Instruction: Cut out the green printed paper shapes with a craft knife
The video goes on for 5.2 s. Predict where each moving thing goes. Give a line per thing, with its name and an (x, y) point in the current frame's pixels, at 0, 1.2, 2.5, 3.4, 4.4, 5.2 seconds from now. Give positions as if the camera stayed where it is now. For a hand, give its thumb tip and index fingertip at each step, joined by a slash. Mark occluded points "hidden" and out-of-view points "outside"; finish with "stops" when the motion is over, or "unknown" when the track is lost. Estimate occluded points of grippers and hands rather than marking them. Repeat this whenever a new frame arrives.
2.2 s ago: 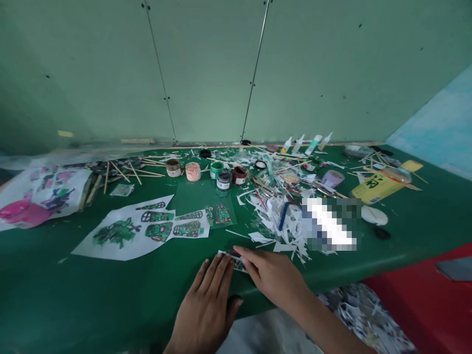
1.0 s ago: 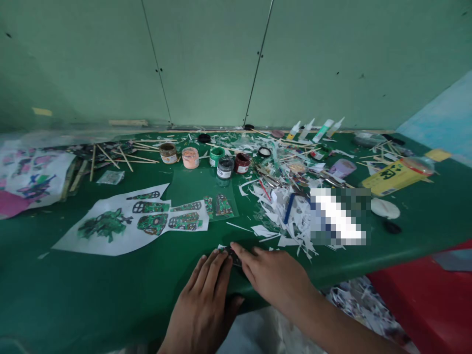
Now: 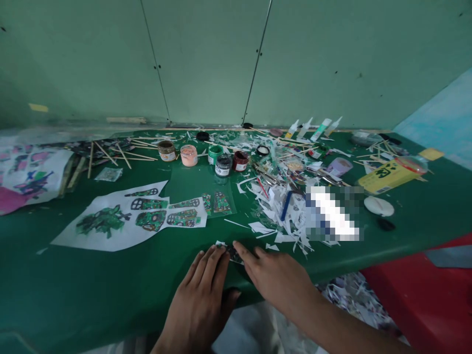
small green printed paper piece: (229, 252) (235, 254) (242, 260) (225, 269) (221, 268) (217, 261)
craft knife: (235, 252) (247, 257) (286, 282) (237, 272) (248, 278) (236, 271)
left hand: (236, 287)/(230, 254) (236, 284)/(235, 256) (233, 285)/(242, 262) (214, 272)/(223, 270) (215, 271)/(223, 264) (212, 266)/(220, 250)
right hand: (253, 263)/(234, 241) (270, 274)/(245, 248) (309, 296)/(285, 272) (250, 284)/(232, 268) (267, 289)/(248, 272) (243, 277)/(232, 259)

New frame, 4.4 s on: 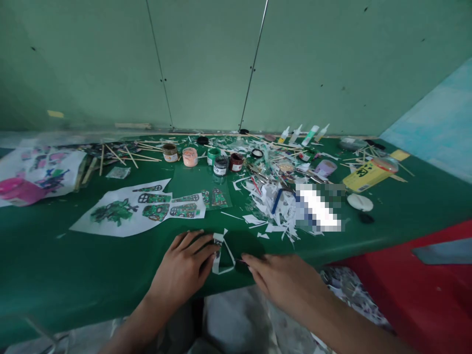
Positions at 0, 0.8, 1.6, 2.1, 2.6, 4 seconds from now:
small green printed paper piece: (218, 252) (214, 247) (215, 242) (215, 242) (216, 242) (211, 237)
craft knife: (241, 261) (231, 255) (232, 245) (228, 244) stops
left hand: (212, 253)/(219, 249) (210, 250)/(216, 238) (211, 257)/(217, 252) (210, 255)/(215, 253) (210, 255)/(215, 252) (221, 266)/(223, 247)
right hand: (257, 268)/(241, 257) (236, 260)/(227, 246) (237, 249)/(238, 249) (234, 247)/(236, 249) (234, 247)/(237, 251) (238, 246)/(236, 249)

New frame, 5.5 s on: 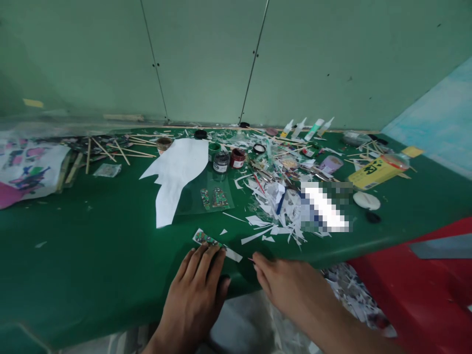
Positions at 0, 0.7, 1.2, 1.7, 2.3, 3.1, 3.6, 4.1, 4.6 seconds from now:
small green printed paper piece: (214, 244) (212, 248) (213, 248) (213, 247) (207, 248) (208, 238) (208, 237) (208, 237) (202, 246)
craft knife: (252, 260) (232, 246) (231, 247) (231, 247) (244, 255) (228, 252) (228, 252) (227, 250) (241, 256)
left hand: (223, 274)/(226, 252) (227, 272)/(224, 250) (224, 272)/(224, 251) (226, 273)/(224, 251) (225, 275)/(224, 250) (211, 275)/(220, 251) (212, 275)/(220, 253) (212, 274)/(220, 253) (214, 271)/(217, 251)
right hand: (263, 266)/(260, 267) (241, 252)/(240, 253) (241, 252)/(238, 253) (240, 253)/(237, 253) (256, 264)/(253, 263) (238, 258)/(237, 259) (236, 259)/(237, 259) (238, 258)/(237, 258) (246, 261)/(246, 261)

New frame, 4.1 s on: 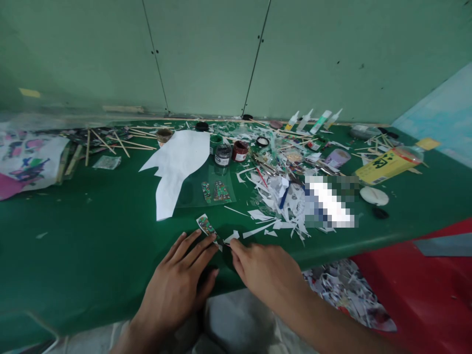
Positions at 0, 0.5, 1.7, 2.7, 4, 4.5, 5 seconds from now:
small green printed paper piece: (209, 230) (202, 239) (210, 241) (222, 258) (221, 257) (205, 243) (196, 242)
craft knife: (228, 244) (242, 249) (232, 237) (226, 237) (234, 243) (232, 252) (223, 247)
left hand: (213, 267)/(220, 247) (214, 264)/(218, 245) (204, 250)/(214, 239) (217, 261)/(223, 247) (213, 261)/(222, 248) (179, 253)/(208, 247) (184, 260)/(203, 245)
right hand: (239, 252)/(238, 252) (247, 255)/(247, 255) (239, 242)/(237, 245) (232, 241)/(235, 245) (244, 248)/(245, 249) (238, 257)/(228, 247) (231, 252)/(230, 252)

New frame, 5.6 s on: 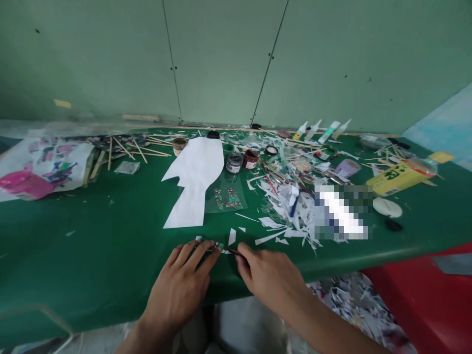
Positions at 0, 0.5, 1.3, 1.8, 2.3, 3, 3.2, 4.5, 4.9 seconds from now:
small green printed paper piece: (212, 245) (211, 245) (213, 245) (221, 247) (224, 253) (225, 255) (225, 255) (225, 248) (225, 248)
craft knife: (233, 252) (232, 251) (232, 251) (243, 250) (236, 248) (233, 248) (240, 252) (234, 247) (232, 247)
left hand: (201, 265)/(220, 249) (203, 265)/(221, 249) (202, 265)/(221, 249) (210, 264)/(223, 252) (221, 263)/(229, 251) (219, 264)/(228, 250) (220, 263)/(229, 251) (232, 280)/(234, 255) (231, 279)/(234, 255)
right hand: (241, 256)/(242, 257) (240, 256)/(241, 258) (240, 258)/(240, 260) (251, 255)/(252, 257) (243, 253)/(244, 257) (244, 255)/(242, 255) (250, 258)/(249, 259) (241, 251)/(241, 254) (239, 250)/(239, 253)

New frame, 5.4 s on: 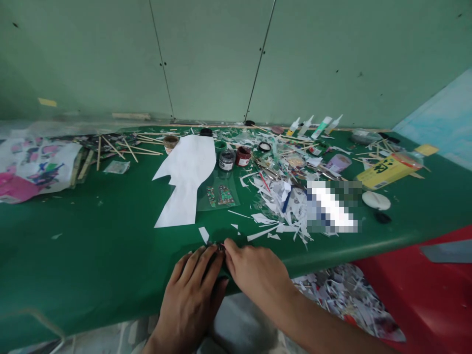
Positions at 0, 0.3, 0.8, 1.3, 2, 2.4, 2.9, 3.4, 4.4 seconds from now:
small green printed paper piece: (219, 249) (221, 247) (222, 250) (223, 250) (227, 255) (228, 255) (222, 256) (216, 248) (222, 248)
craft knife: (223, 247) (225, 247) (227, 250) (229, 250) (236, 254) (246, 262) (233, 233) (246, 229) (236, 243)
right hand: (230, 252)/(232, 254) (236, 254)/(234, 256) (241, 257)/(237, 257) (244, 258)/(239, 257) (252, 264)/(247, 263) (256, 271)/(254, 270) (231, 241)/(237, 233) (252, 236)/(248, 234) (243, 247)/(243, 248)

